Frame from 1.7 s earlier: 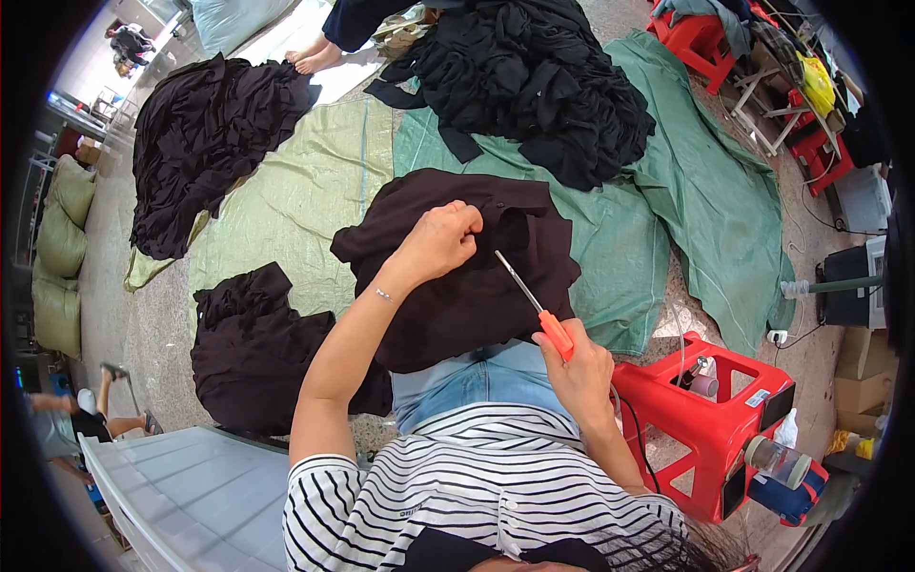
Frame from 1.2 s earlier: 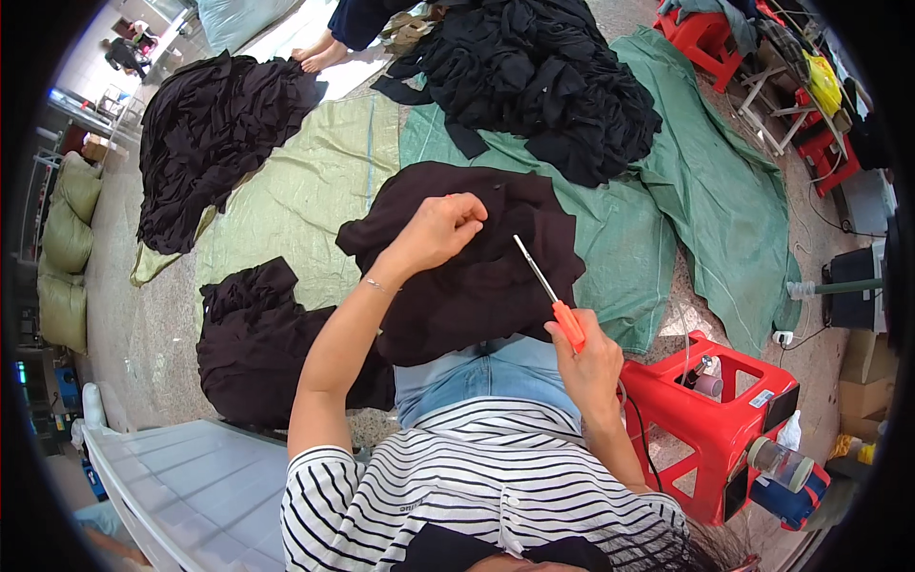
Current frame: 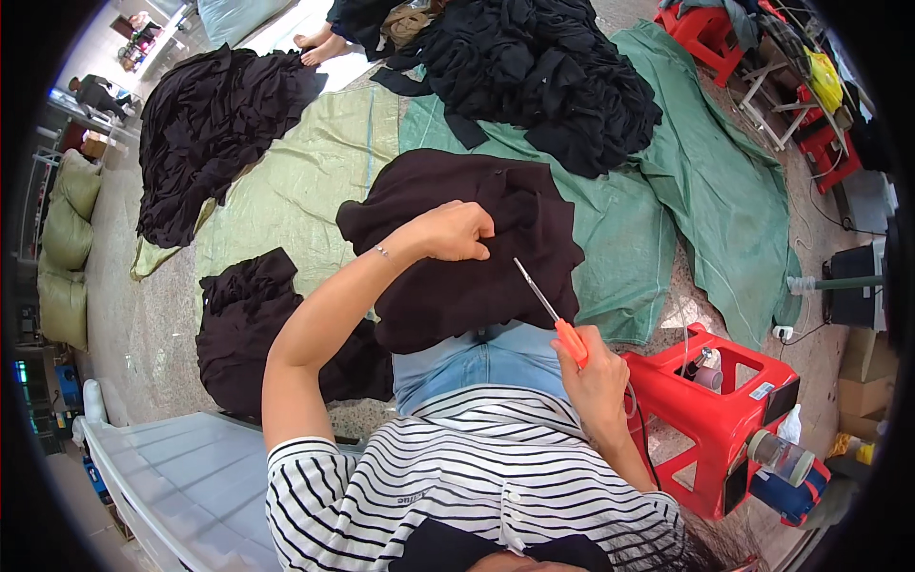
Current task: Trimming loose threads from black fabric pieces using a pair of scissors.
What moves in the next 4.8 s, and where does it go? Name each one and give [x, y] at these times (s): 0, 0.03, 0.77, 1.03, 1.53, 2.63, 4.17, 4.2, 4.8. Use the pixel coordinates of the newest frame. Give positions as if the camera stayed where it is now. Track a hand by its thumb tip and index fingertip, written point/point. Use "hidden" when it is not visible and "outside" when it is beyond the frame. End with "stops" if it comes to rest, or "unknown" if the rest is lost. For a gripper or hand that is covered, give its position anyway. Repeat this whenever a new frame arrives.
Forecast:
orange-handled trimming tool: [559, 323] [558, 322] [609, 300] [651, 293] [654, 282] [626, 234] [577, 362] [574, 365] [563, 364]
dark brown garment: [469, 260] [470, 261] [477, 258] [479, 255] [477, 249] [223, 369] [292, 363] stops
left hand: [482, 249]/[471, 242] [481, 249]/[469, 243] [510, 193]/[497, 160] [520, 186]/[509, 166] [517, 234]/[527, 212] [265, 365]/[263, 372] [511, 299]/[521, 290] stops
right hand: [554, 344]/[573, 337] [554, 345]/[573, 338] [592, 322]/[608, 318] [632, 306]/[643, 304] [638, 296]/[648, 293] [609, 250]/[623, 234] [569, 377]/[586, 356] [566, 384]/[583, 367] [556, 380]/[574, 381]

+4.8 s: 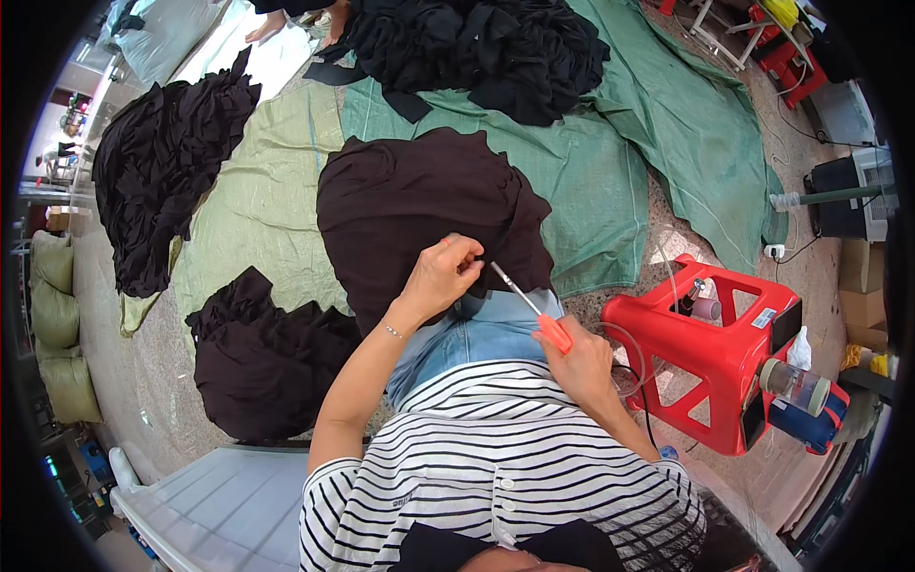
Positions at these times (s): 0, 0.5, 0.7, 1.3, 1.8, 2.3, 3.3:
orange-handled trimming tool: [542, 317] [581, 292] [572, 300] [581, 294] [579, 299] [542, 321] [567, 295]
dark brown garment: [426, 214] [426, 212] [426, 210] [430, 216] [433, 216] [433, 241] [430, 231]
left hand: [480, 265]/[476, 255] [511, 241]/[519, 238] [506, 235]/[509, 233] [505, 223]/[508, 210] [470, 258]/[469, 243] [486, 216]/[458, 228] [480, 209]/[477, 218]
right hand: [537, 336]/[557, 334] [574, 309]/[591, 308] [566, 319]/[584, 316] [571, 309]/[588, 308] [568, 314]/[587, 309] [532, 339]/[554, 331] [558, 312]/[581, 313]

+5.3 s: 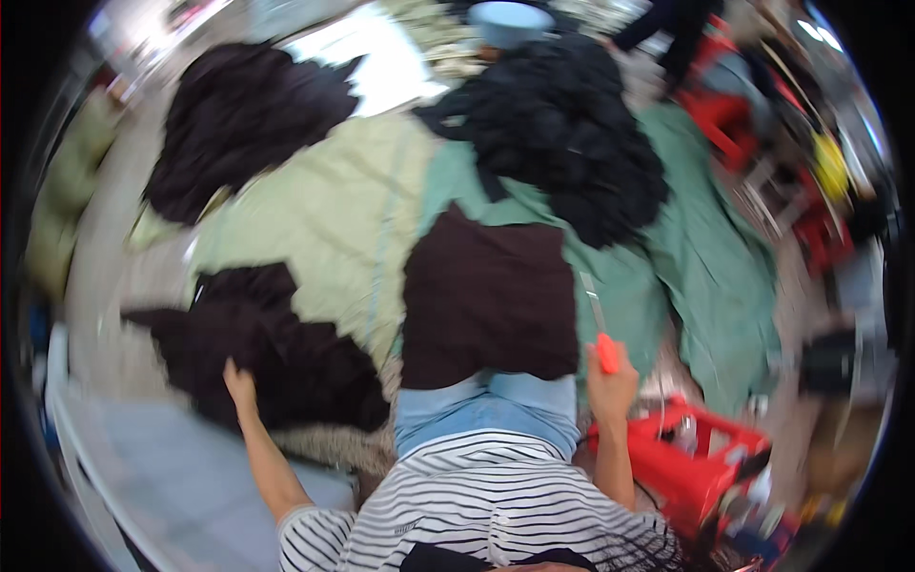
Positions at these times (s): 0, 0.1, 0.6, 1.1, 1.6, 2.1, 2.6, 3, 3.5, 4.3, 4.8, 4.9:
orange-handled trimming tool: [603, 337] [600, 342] [588, 352] [573, 357] [600, 354] [571, 344] [670, 360] [645, 338] [614, 313] [626, 209] [586, 347] [570, 358]
dark brown garment: [229, 350] [276, 353] stops
dark brown garment: [489, 300] [489, 300] [489, 300] [489, 300] [489, 300] [492, 293] [537, 306] [486, 391] [469, 383] [493, 311] [483, 317] [484, 319]
left hand: [243, 368]/[236, 355] [282, 388]/[275, 378] [425, 353]/[403, 321] [413, 358]/[395, 331] [445, 373]/[443, 365] [449, 363]/[450, 358] [456, 339]/[470, 305] [450, 434]/[427, 406] [426, 378]/[414, 365] [447, 293]/[456, 268] [512, 282]/[520, 259] [510, 283]/[520, 263]
right hand: [590, 346]/[603, 345] [590, 350]/[602, 350] [578, 366]/[596, 356] [574, 376]/[590, 356] [593, 368]/[609, 351] [573, 377]/[584, 336] [656, 350]/[690, 338] [635, 340]/[669, 325] [596, 338]/[616, 313] [615, 242]/[639, 212] [575, 372]/[595, 349] [562, 384]/[580, 368]

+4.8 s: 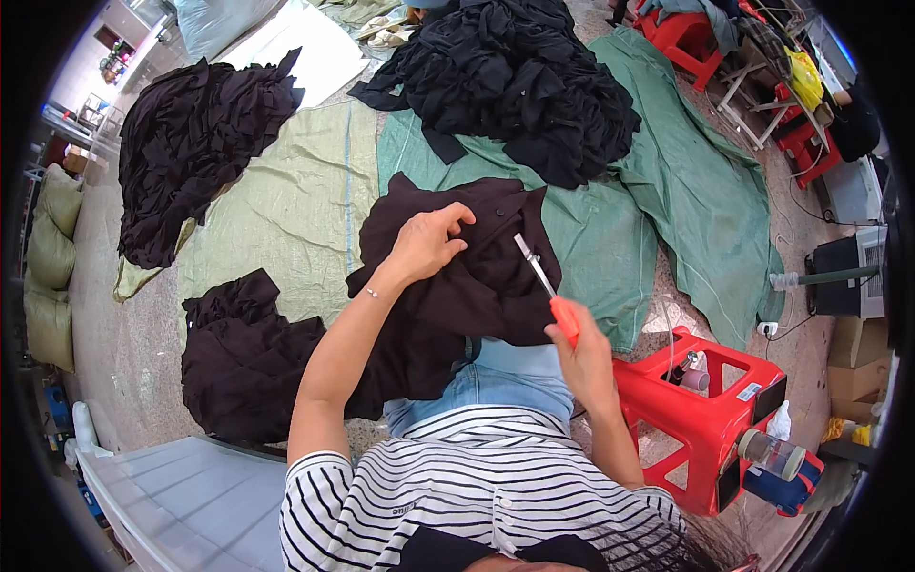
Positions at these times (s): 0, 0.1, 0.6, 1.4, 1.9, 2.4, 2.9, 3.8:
orange-handled trimming tool: [555, 299] [541, 314] [527, 309] [523, 303] [554, 296] [550, 296] [568, 305] [531, 344]
left hand: [464, 245]/[467, 220] [463, 246]/[469, 224] [466, 252]/[475, 240] [463, 243]/[461, 238] [493, 231]/[506, 219] [490, 224]/[493, 212] [475, 226]/[481, 209] [480, 267]/[471, 260]
right hand: [548, 328]/[565, 300] [537, 343]/[555, 322] [526, 336]/[543, 318] [522, 330]/[543, 321] [550, 322]/[570, 313] [546, 322]/[568, 317] [562, 332]/[581, 321] [528, 370]/[550, 359]

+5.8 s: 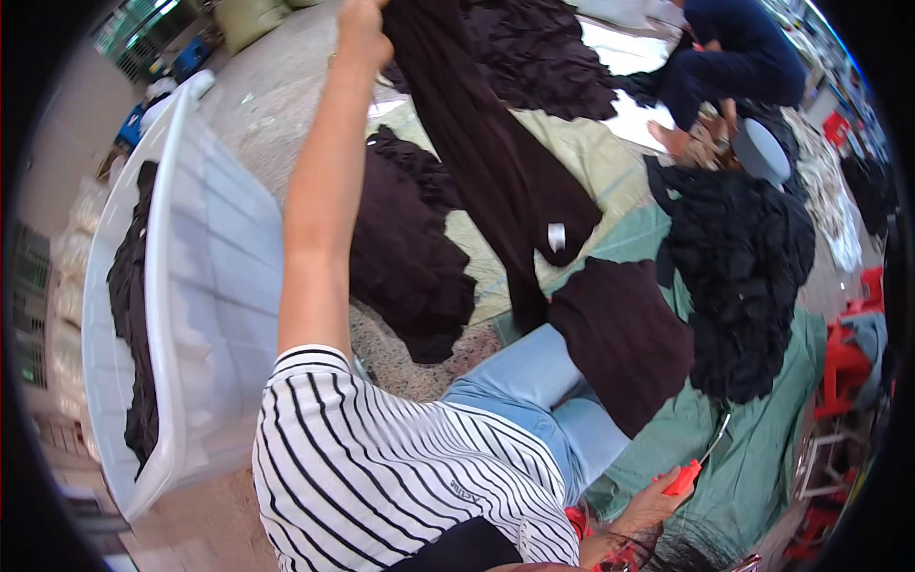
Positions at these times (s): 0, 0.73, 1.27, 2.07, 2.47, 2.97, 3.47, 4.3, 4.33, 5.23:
orange-handled trimming tool: [698, 465] [693, 440] [665, 432] [632, 439] [674, 427] [682, 380] [692, 364] [722, 391] [712, 401] [643, 426]
dark brown garment: [479, 143] [406, 218] stops
dark brown garment: [626, 337] [626, 337] [639, 344] [598, 365] [607, 370] [583, 368] [592, 374] [621, 368] [621, 368] [598, 378]
left hand: outside [436, 282]/[439, 273] [569, 289]/[584, 278] [425, 286]/[428, 279] [589, 332]/[612, 295] [568, 315]/[563, 302] [568, 341]/[572, 329] [623, 306]/[631, 302] [628, 314]/[636, 311] [628, 349]/[629, 348]
right hand: [678, 478]/[689, 479] [675, 447]/[681, 451] [637, 437]/[664, 437] [622, 444]/[652, 440] [661, 430]/[688, 427] [663, 396]/[690, 380] [672, 391]/[690, 360] [700, 405]/[730, 394] [687, 417]/[717, 405] [626, 439]/[644, 427]

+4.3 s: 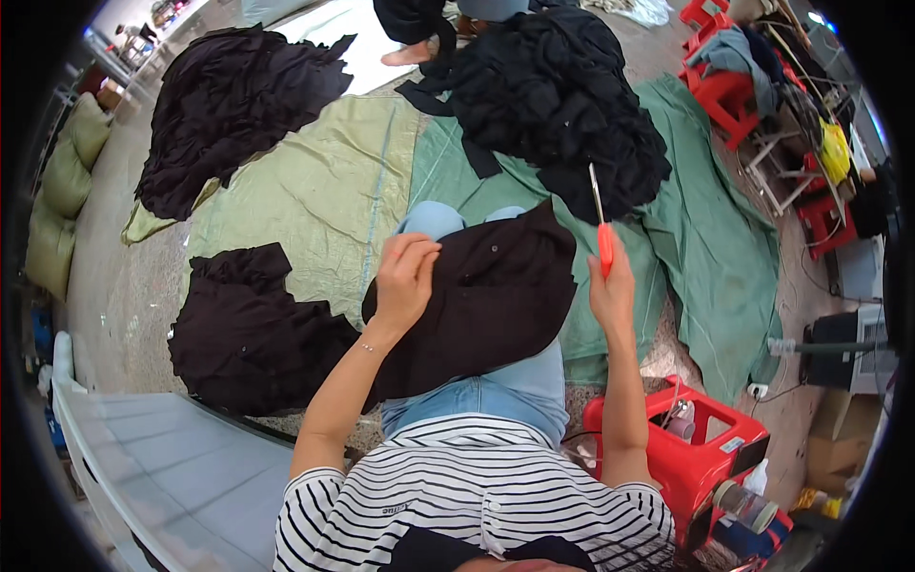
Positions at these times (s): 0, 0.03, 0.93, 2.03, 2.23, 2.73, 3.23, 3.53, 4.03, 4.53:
orange-handled trimming tool: [603, 226] [602, 243] [553, 324] [523, 332] [553, 333] [553, 338] [551, 329] [555, 341] [520, 360] [525, 355]
left hand: [435, 253]/[436, 244] [445, 255]/[447, 247] [483, 272]/[483, 270] [466, 264]/[463, 250] [486, 288]/[483, 276] [509, 268]/[501, 261] [502, 259]/[502, 256] [495, 270]/[499, 258] [487, 286]/[475, 286] [488, 283]/[479, 283]
right hand: [594, 255]/[614, 221] [591, 276]/[610, 241] [547, 348]/[555, 324] [517, 355]/[535, 347] [543, 355]/[562, 345] [545, 361]/[562, 351] [542, 352]/[560, 345] [547, 363]/[565, 354] [520, 385]/[539, 380] [523, 381]/[542, 374]

